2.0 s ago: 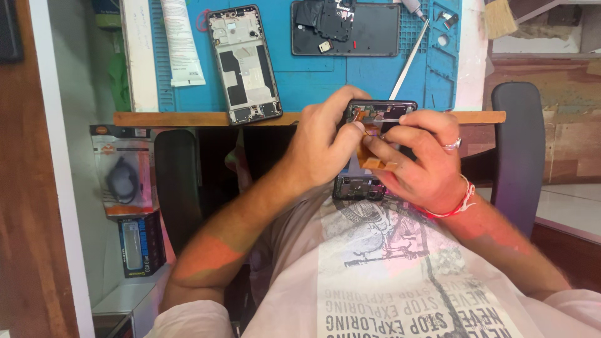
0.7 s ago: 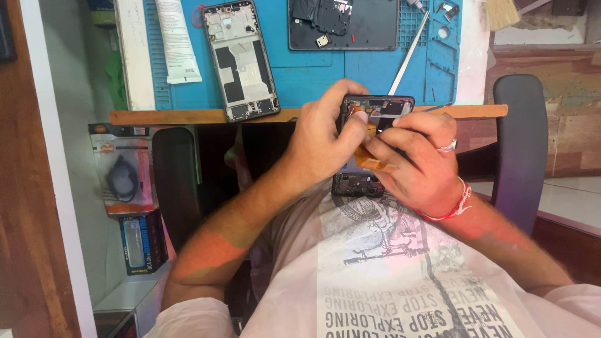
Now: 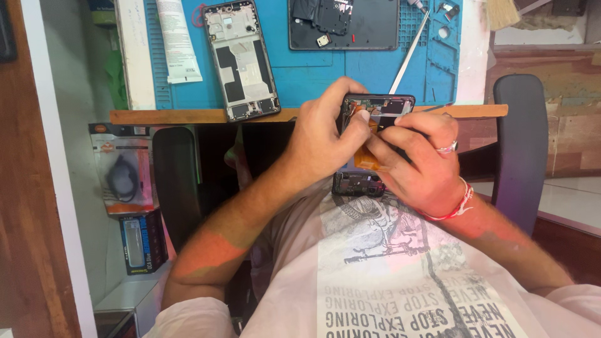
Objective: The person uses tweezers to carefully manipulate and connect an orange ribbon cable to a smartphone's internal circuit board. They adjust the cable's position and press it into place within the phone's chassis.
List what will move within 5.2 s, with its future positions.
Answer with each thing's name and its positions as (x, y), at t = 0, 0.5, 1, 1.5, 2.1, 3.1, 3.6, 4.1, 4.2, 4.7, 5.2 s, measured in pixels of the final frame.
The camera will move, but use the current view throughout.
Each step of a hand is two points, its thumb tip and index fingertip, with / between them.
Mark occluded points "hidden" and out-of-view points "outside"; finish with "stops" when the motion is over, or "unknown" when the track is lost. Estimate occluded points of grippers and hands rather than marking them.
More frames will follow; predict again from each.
orange ribbon cable: (364, 152) (366, 144) (367, 122) stops
left hand: (364, 113)/(364, 101) (357, 108)/(367, 92) (341, 99)/(363, 74) (353, 107)/(366, 72) (356, 105)/(368, 71) (353, 109)/(367, 68) (354, 108)/(366, 69) (354, 109)/(365, 69) (353, 109)/(364, 70) (358, 102)/(365, 70) (358, 100)/(362, 72)
right hand: (373, 157)/(368, 139) (370, 147)/(366, 133) (367, 143)/(373, 127) (383, 150)/(374, 134) (384, 146)/(375, 132) (383, 143)/(375, 131) (380, 141)/(373, 131) (382, 144)/(372, 131) (383, 145)/(373, 131) (385, 146)/(373, 129) (383, 152)/(371, 131)

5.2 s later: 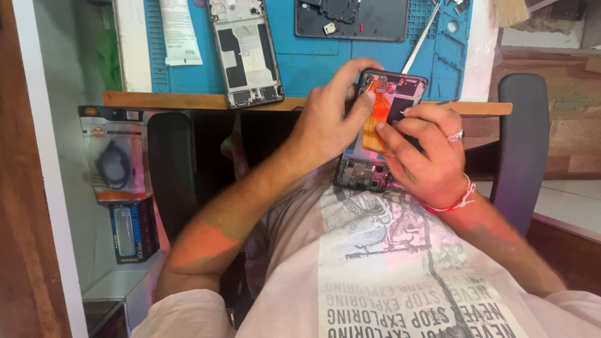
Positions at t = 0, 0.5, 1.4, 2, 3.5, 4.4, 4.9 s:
orange ribbon cable: (377, 122) (388, 112) (386, 118) (384, 110) (383, 110) (387, 108) (394, 114)
left hand: (367, 94)/(374, 65) (369, 102)/(381, 62) (357, 140)/(384, 57) (355, 107)/(384, 58) (368, 89)/(363, 82) (368, 89)/(364, 86) (369, 100)/(366, 93)
right hand: (389, 149)/(380, 127) (379, 142)/(414, 118) (396, 96)/(392, 83) (409, 95)/(411, 69) (407, 112)/(399, 101) (409, 109)/(405, 102) (402, 102)/(402, 98)

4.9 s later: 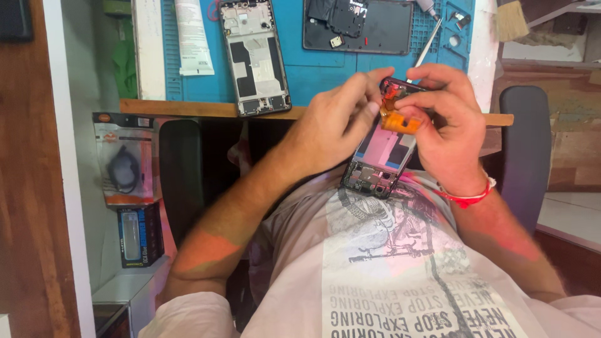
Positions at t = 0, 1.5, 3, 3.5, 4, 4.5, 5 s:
orange ribbon cable: (395, 119) (392, 140) (395, 142) stops
left hand: (372, 106)/(368, 99) (375, 111)/(378, 100) (388, 118)/(384, 94) (389, 117)/(385, 93) (385, 115)/(384, 93) (388, 115)/(384, 91) (394, 122)/(388, 88)
right hand: (403, 108)/(403, 104) (400, 114)/(406, 104) (399, 114)/(405, 112) (397, 113)/(403, 108) (408, 110)/(414, 102) stops

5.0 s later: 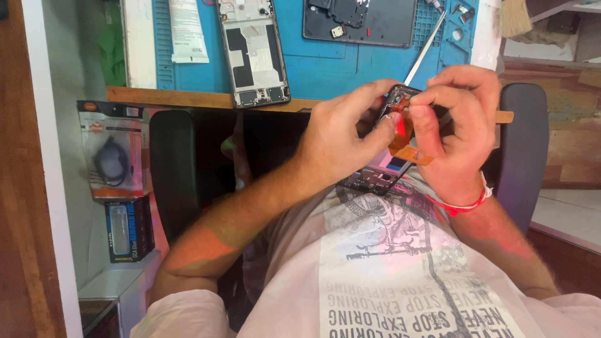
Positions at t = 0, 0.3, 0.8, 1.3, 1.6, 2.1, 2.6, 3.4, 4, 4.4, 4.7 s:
orange ribbon cable: (401, 138) (400, 138) (399, 138) (399, 141) (400, 140) (401, 139) (396, 131) (380, 127) (380, 132) stops
left hand: (397, 118)/(392, 82) (397, 114)/(393, 83) (396, 113)/(395, 91) (397, 113)/(395, 94) (397, 114)/(395, 93) (396, 114)/(394, 90) (392, 106)/(390, 87) (378, 92)/(378, 85) (378, 97)/(380, 89) stops
right hand: (416, 101)/(422, 98) (414, 98)/(423, 96) (413, 98)/(422, 98) (417, 103)/(431, 93) (423, 104)/(435, 79) (418, 104)/(425, 89) (407, 94)/(411, 92) (404, 98)/(413, 71) (407, 105)/(413, 86) (402, 108)/(427, 94) (401, 109)/(431, 98)

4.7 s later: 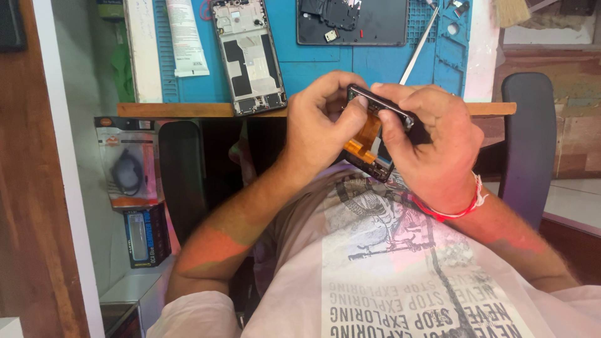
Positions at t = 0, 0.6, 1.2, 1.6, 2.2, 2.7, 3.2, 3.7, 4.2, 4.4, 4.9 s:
orange ribbon cable: (364, 136) (361, 136) (359, 137) (359, 137) (358, 139) (357, 139) (378, 111) (379, 118) (376, 121) (375, 123) (377, 118)
left hand: (363, 100)/(365, 90) (363, 100)/(366, 88) (365, 97)/(368, 87) (364, 97)/(366, 86) (359, 100)/(363, 91) (359, 103)/(359, 94) (361, 97)/(369, 74) (360, 96)/(371, 72) (364, 99)/(367, 70) (365, 99)/(349, 76) (358, 102)/(369, 80)
right hand: (385, 111)/(411, 98) (388, 110)/(413, 99) (389, 108)/(414, 98) (386, 109)/(411, 103) (383, 113)/(407, 102) (382, 112)/(406, 106) (396, 84)/(400, 71) (401, 85)/(400, 71) (402, 93)/(404, 76) (404, 92)/(409, 74) (406, 88)/(409, 77)

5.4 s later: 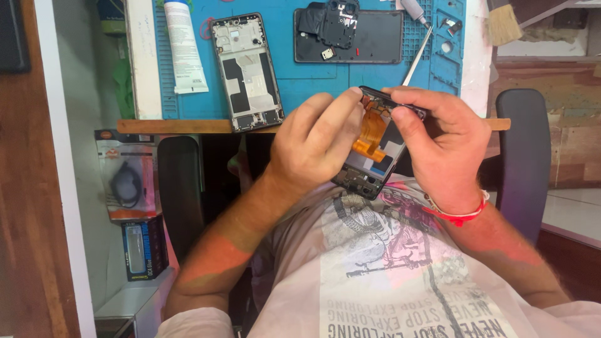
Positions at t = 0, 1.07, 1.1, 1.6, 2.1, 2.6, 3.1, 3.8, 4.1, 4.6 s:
orange ribbon cable: (370, 134) (372, 140) (372, 140) (375, 139) (375, 139) (376, 142) (372, 140) (376, 135) (385, 137) (384, 139)
left hand: (348, 110)/(355, 103) (345, 114)/(359, 109) (345, 114)/(359, 109) (348, 122)/(360, 109) (347, 117)/(362, 108) (347, 119)/(363, 111) (368, 115)/(356, 87) (364, 120)/(363, 93) (369, 126)/(372, 104) (358, 120)/(373, 104)
right hand: (398, 111)/(399, 96) (398, 111)/(402, 95) (399, 110)/(402, 95) (401, 110)/(402, 100) (401, 111)/(401, 100) (403, 109)/(401, 96) (398, 114)/(398, 100) (399, 113)/(395, 88) (385, 115)/(389, 91) (387, 115)/(388, 91)

